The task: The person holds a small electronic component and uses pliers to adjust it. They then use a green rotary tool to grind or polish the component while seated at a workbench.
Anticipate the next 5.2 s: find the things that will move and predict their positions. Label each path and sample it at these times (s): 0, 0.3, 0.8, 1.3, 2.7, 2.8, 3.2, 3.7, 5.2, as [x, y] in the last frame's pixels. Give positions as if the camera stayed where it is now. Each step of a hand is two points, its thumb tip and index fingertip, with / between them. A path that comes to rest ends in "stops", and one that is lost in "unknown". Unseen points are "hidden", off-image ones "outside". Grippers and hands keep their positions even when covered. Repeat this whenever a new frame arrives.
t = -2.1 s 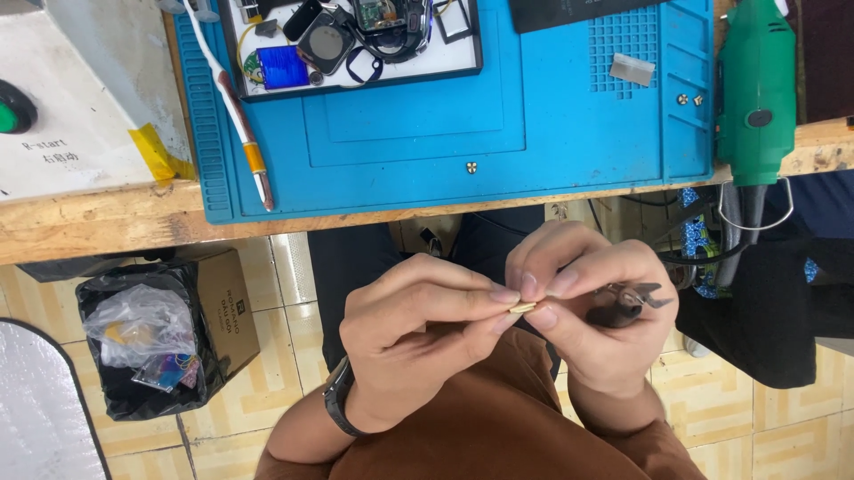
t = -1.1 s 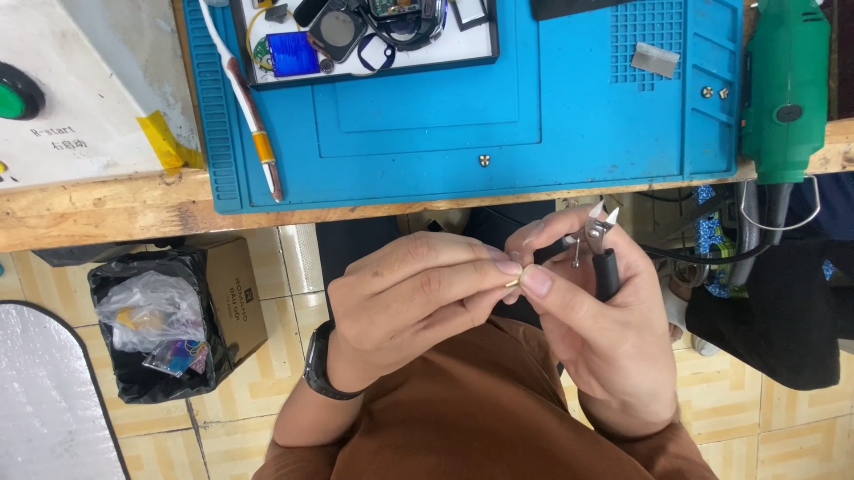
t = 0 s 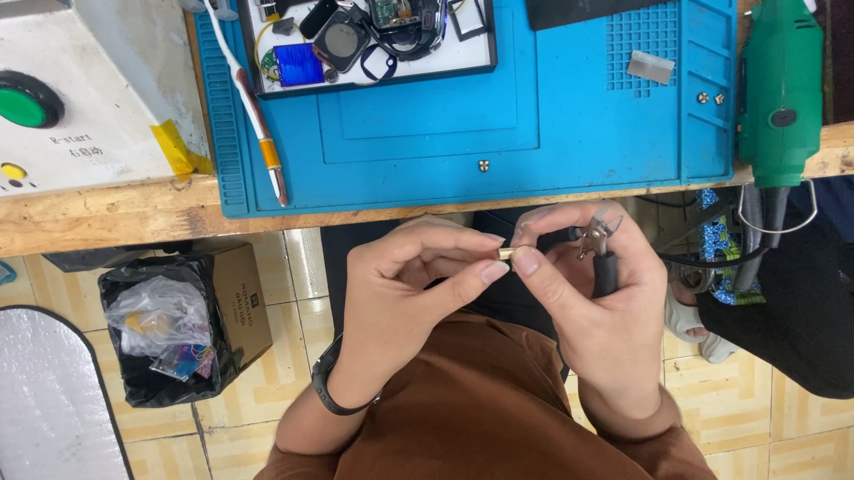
small cream and gold chip card: [506, 253] [500, 262] [515, 323] [513, 329] [465, 287] [423, 295] [295, 360] [227, 420] [216, 421]
black-handled cutting pliers: [600, 247] [600, 256] [626, 340] [627, 346] [565, 276] [509, 271] [311, 357] [235, 418] [246, 418]
left hand: [496, 268]/[492, 244] [495, 281]/[490, 252] [501, 335]/[497, 314] [498, 341]/[497, 322] [463, 303]/[459, 286] [417, 306]/[415, 300] [290, 365]/[294, 372] [224, 425]/[225, 431] [215, 428]/[216, 428]
right hand: [517, 249]/[532, 232] [514, 261]/[530, 244] [530, 322]/[554, 320] [528, 332]/[549, 327] [489, 286]/[499, 263] [482, 295]/[453, 258] [314, 362]/[308, 358] [215, 428]/[238, 411] [235, 426]/[257, 408]

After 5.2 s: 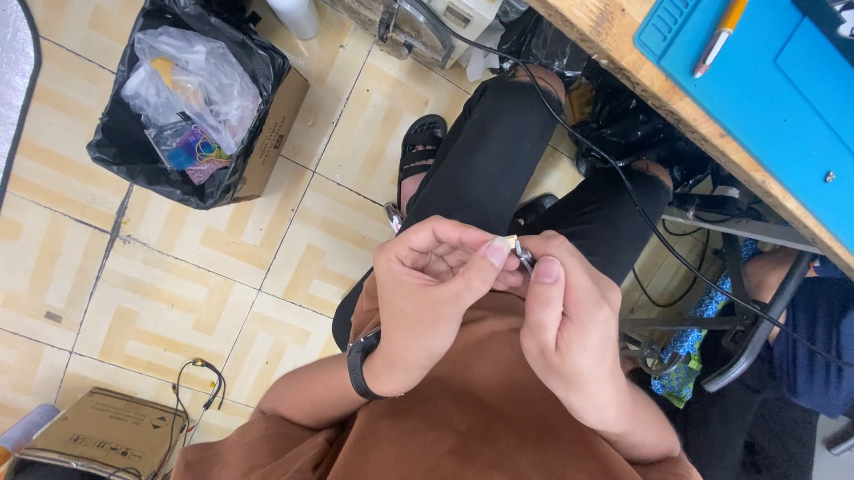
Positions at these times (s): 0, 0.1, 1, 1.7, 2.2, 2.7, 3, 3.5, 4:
small cream and gold chip card: [510, 241] [508, 239] [460, 215] [473, 226] [473, 225] [465, 224] [465, 222] [473, 227] [485, 227]
black-handled cutting pliers: [524, 257] [522, 255] [473, 226] [486, 231] [483, 229] [476, 228] [495, 218] [491, 230] [498, 229]
left hand: [506, 248]/[499, 248] [503, 244]/[498, 247] [455, 220]/[455, 226] [470, 231]/[465, 235] [470, 229]/[464, 236] [462, 226]/[459, 230] [460, 225]/[455, 232] [469, 229]/[467, 234] [479, 229]/[477, 234]
right hand: [547, 259]/[510, 254] [546, 258]/[510, 253] [499, 223]/[472, 235] [508, 223]/[476, 235] [505, 224]/[475, 233] [497, 222]/[474, 236] [516, 213]/[483, 234] [512, 225]/[480, 237] [516, 227]/[486, 238]

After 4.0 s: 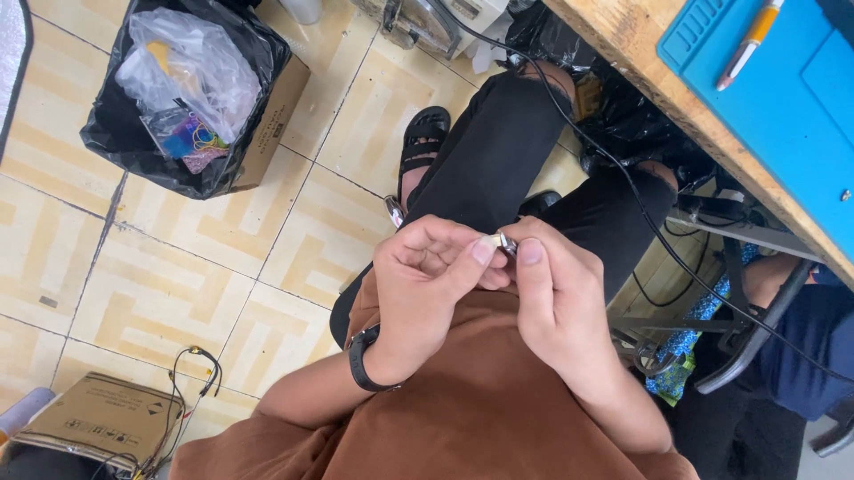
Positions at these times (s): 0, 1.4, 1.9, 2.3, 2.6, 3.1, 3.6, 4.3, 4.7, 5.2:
small cream and gold chip card: [495, 240] hidden hidden hidden outside outside outside outside outside outside
black-handled cutting pliers: [510, 247] hidden hidden hidden outside stops
right hand: [528, 243]/[495, 250] outside outside outside outside outside outside outside outside outside

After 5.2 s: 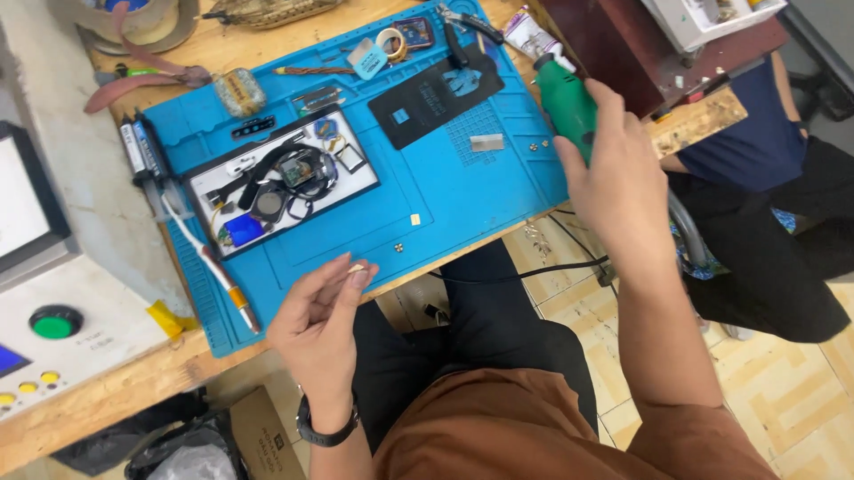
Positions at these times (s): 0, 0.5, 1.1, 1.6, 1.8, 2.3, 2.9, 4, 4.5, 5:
small cream and gold chip card: [358, 268] [374, 318] [370, 335] [361, 341] [363, 339] [366, 336] [378, 322] [395, 320] stops
green rotary tool: [570, 109] [490, 340] [458, 363] [452, 366] [453, 367] [452, 368] [451, 378] [445, 387] stops
left hand: [362, 275]/[351, 257] [375, 326]/[371, 311] [368, 345]/[365, 332] [362, 348]/[353, 332] [365, 349]/[359, 336] [367, 344]/[362, 334] [378, 331]/[374, 318] [397, 330]/[388, 320] stops
right hand: [561, 145]/[594, 86] [526, 366]/[474, 299] [487, 407]/[438, 315] [475, 402]/[435, 315] [475, 406]/[436, 317] [474, 409]/[436, 319] [439, 370]/[420, 317] [421, 377]/[387, 343] stops

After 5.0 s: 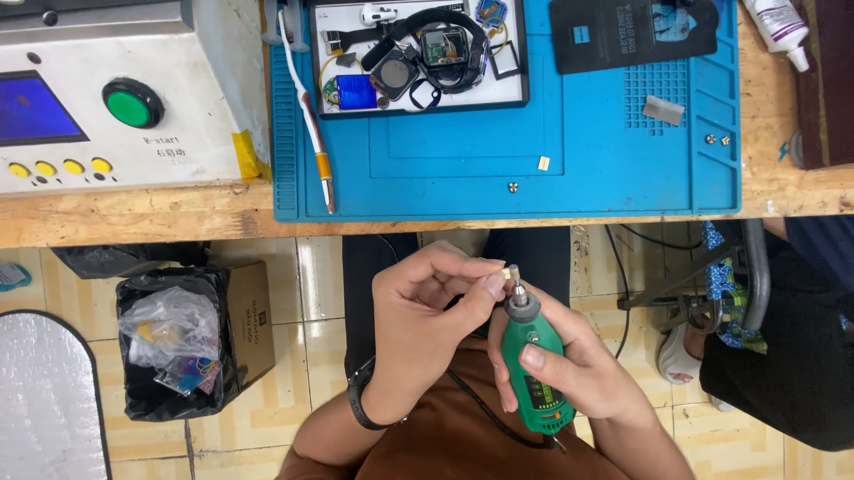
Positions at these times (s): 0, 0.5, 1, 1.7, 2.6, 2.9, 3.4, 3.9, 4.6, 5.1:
right hand: [521, 350]/[475, 283] [522, 350]/[475, 295] [518, 349]/[476, 297] [513, 351]/[475, 297] [513, 350]/[476, 298] [511, 350]/[475, 299] [512, 351]/[476, 301] [512, 353]/[475, 300] stops

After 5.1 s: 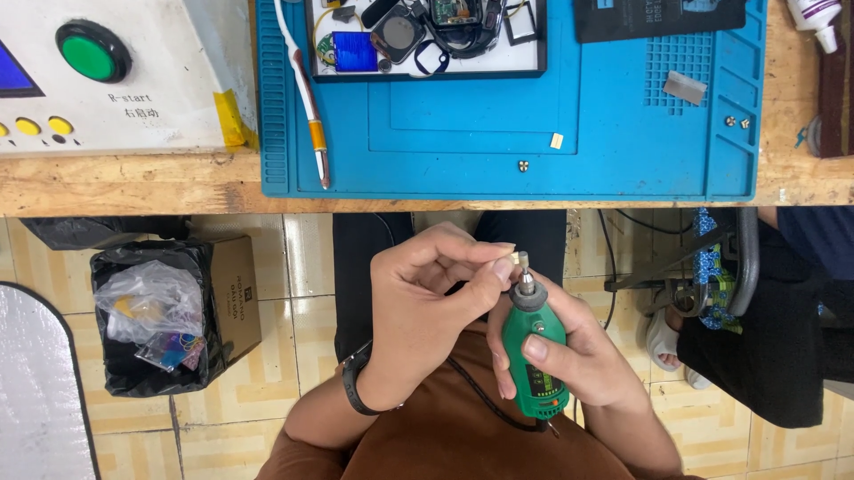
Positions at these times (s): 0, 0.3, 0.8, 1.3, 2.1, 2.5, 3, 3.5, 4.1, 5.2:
small cream and gold chip card: [514, 257] [518, 262] [512, 265] [497, 290] [493, 291] [493, 290] [507, 270] [509, 267] stops
left hand: [509, 266]/[506, 251] [509, 267]/[510, 255] [507, 271]/[500, 262] [496, 294]/[486, 283] [495, 294]/[488, 285] [496, 293]/[489, 285] [504, 275]/[495, 272] [506, 272]/[497, 270] stops
right hand: [523, 344]/[484, 277] [525, 341]/[484, 278] [529, 343]/[486, 281] [529, 363]/[475, 292] [525, 365]/[471, 312] [524, 366]/[470, 311] [532, 348]/[490, 252] [526, 348]/[486, 255] [527, 346]/[483, 256] [533, 343]/[488, 258]

